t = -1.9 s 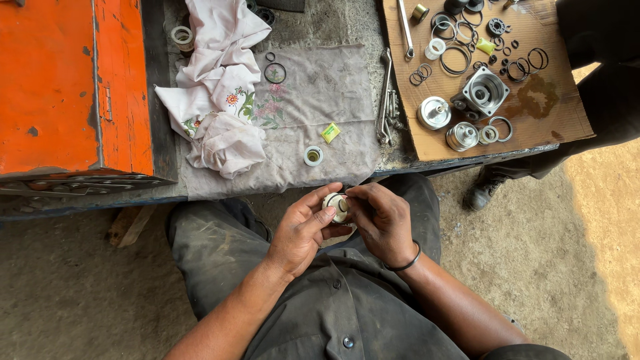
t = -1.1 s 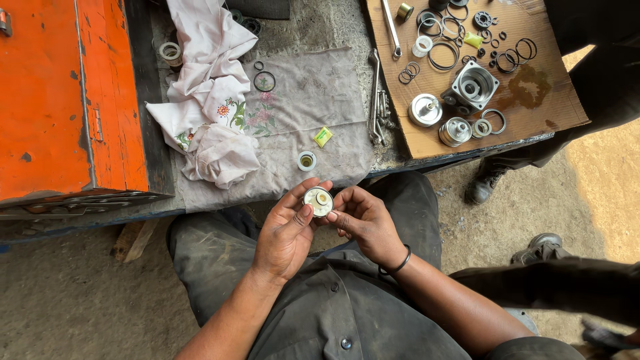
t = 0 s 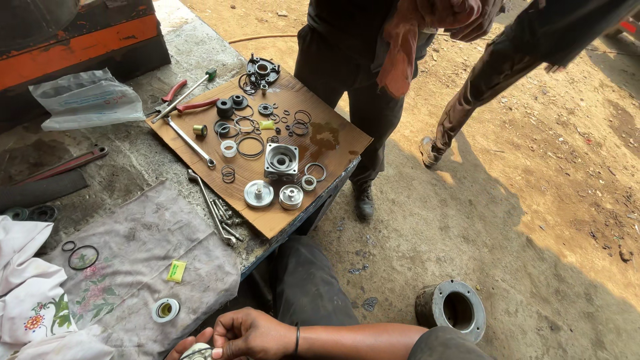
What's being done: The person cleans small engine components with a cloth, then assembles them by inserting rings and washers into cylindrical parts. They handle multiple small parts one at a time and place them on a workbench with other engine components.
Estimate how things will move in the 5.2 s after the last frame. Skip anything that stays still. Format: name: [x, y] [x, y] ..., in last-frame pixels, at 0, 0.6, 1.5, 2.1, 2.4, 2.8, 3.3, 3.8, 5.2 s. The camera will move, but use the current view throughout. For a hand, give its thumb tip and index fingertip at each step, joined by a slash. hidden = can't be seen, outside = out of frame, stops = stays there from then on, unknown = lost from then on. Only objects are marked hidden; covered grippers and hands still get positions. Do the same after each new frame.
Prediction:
white plastic piston with black O-ring: [197, 354] outside outside outside outside [208, 346] [215, 348] [213, 355] outside
left hand: [180, 330]/[199, 314] [179, 337]/[198, 326] [184, 358]/[206, 350] outside/[210, 353] outside/[192, 337] outside/[191, 328] outside/[201, 343] outside/[196, 353] outside/[186, 342]
right hand: [215, 355]/[225, 352] outside/[221, 359] [220, 353]/[231, 359] [221, 354]/outside outside/[213, 348] outside/[203, 325] outside/[210, 330] [227, 351]/[209, 337] outside/[124, 316]

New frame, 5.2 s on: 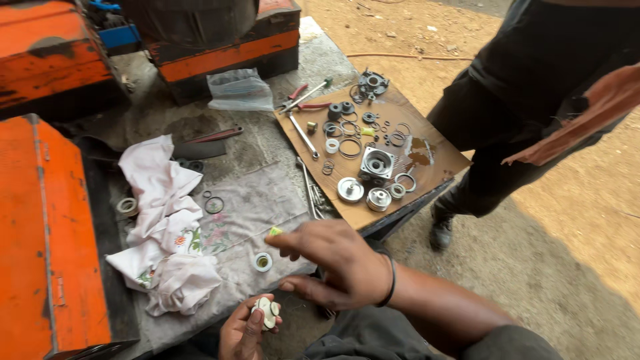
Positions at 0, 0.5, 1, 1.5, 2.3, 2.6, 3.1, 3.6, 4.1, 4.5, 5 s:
white plastic piston with black O-ring: [265, 313] [288, 310] [308, 255] [290, 246] stops
square metal valve housing: [377, 164] [377, 164] [377, 164] [377, 164] [377, 164] [377, 164] [377, 164] [375, 160] [386, 150] [370, 172] [295, 236]
small white rag: [183, 283] [183, 283] [183, 283] [183, 283] [186, 275] [185, 270] [181, 270] [186, 276] stops
left hand: [257, 310]/[268, 295] [274, 309]/[293, 307] [248, 312]/[257, 305] [245, 311]/[238, 301] [180, 295]/[180, 286] [192, 292]/[175, 282] [175, 294]/[170, 282] [187, 307]/[161, 275] [202, 295]/[173, 269] [239, 288]/[211, 258] [178, 288]/[169, 278]
right hand: [287, 290]/[271, 239] [295, 331]/[288, 293] [321, 252]/[301, 254] [290, 258]/[293, 234] [211, 301]/[212, 261] [189, 278]/[183, 282] [266, 233]/[263, 201] [373, 180]/[379, 140] [379, 169]/[396, 125] [400, 174]/[366, 156] [326, 226]/[290, 216]

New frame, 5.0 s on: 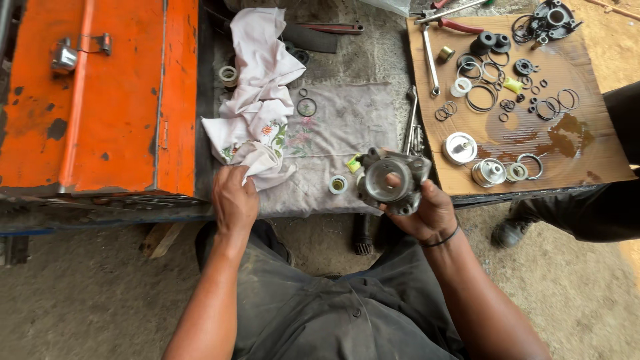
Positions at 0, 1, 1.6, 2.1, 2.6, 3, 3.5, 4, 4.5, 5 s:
square metal valve housing: [392, 180] [291, 223] [307, 243] [298, 244] [337, 235] [328, 239] [332, 230] [341, 231] [298, 184] [305, 157]
small white rag: [260, 165] [261, 248] [277, 210] [273, 271] [263, 236] [303, 243] [244, 214] [239, 172] stops
left hand: [249, 176]/[244, 163] [269, 261]/[277, 248] [274, 259]/[272, 259] [281, 284]/[292, 277] [238, 236]/[259, 232] [294, 269]/[302, 264] [238, 223]/[237, 210] [294, 228]/[269, 178] [309, 210]/[281, 166] [313, 181]/[291, 141]
right hand: [428, 183]/[385, 153] [298, 253]/[292, 191] [315, 220]/[299, 232] [309, 261]/[300, 215] [357, 209]/[325, 223] [339, 231]/[321, 225] [348, 227]/[333, 212] [368, 212]/[331, 216] [362, 172]/[364, 160] [358, 168]/[350, 158]

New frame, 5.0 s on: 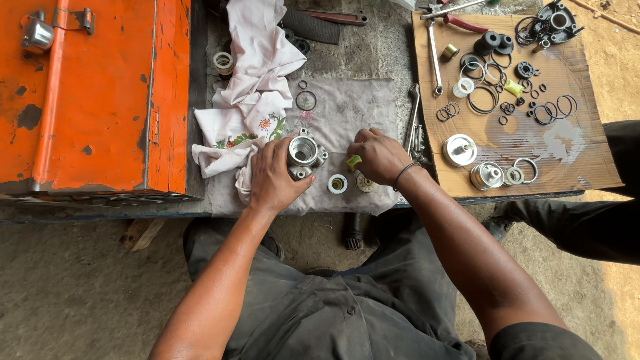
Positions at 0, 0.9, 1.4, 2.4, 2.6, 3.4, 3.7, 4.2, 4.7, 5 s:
yellow-green grease sachet: [353, 161] [346, 223] [346, 236] [336, 235] [335, 234] [335, 231] stops
left hand: [311, 179]/[289, 137] [344, 228]/[344, 224] [349, 239]/[350, 239] [338, 235]/[339, 237] [337, 235]/[336, 237] [336, 232]/[330, 237] [342, 233]/[342, 232] [342, 228]/[342, 235] stops
right hand: [357, 167]/[349, 157] [364, 223]/[356, 215] [359, 239]/[354, 226] [349, 238]/[341, 225] [349, 238]/[341, 226] [347, 234]/[338, 223] stops

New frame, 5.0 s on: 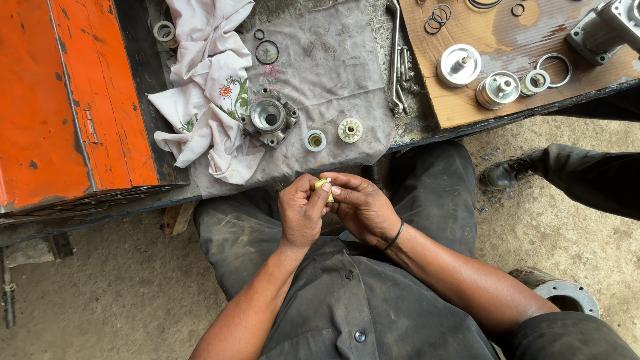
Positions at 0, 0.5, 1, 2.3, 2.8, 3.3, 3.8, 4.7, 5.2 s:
yellow-green grease sachet: [322, 185] [324, 183] [324, 186] [323, 186] [322, 182] [321, 183] [317, 180] [309, 173] [307, 172]
left hand: [328, 183]/[329, 194] [333, 187]/[333, 187] [331, 189]/[335, 201] [326, 185]/[332, 199] [325, 181]/[333, 190] [321, 182]/[334, 188] [317, 181]/[326, 192] [313, 174]/[315, 185] [308, 173]/[317, 175]

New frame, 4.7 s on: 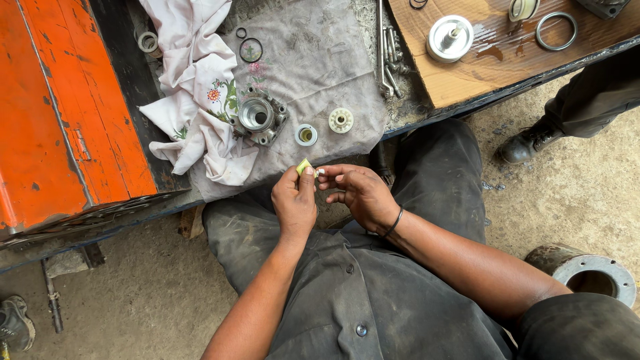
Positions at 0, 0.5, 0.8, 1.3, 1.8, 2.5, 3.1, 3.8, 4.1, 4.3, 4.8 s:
yellow-green grease sachet: [304, 167] [302, 166] [304, 146] [333, 80] [320, 81] stops
left hand: [309, 167]/[313, 178] [304, 166]/[315, 168] [305, 149]/[307, 145] [321, 69]/[320, 65] [284, 139]/[247, 92] [261, 127]/[253, 90] [267, 132]/[259, 89] [273, 138]/[259, 88] stops
right hand: [342, 179]/[323, 173] [343, 174]/[329, 172] [346, 171]/[335, 170] [369, 166]/[359, 162] [331, 135]/[314, 123] [314, 118]/[283, 104] [316, 121]/[288, 102] [306, 132]/[274, 112] [295, 135]/[275, 121] [300, 145]/[283, 119] [288, 111]/[275, 105]

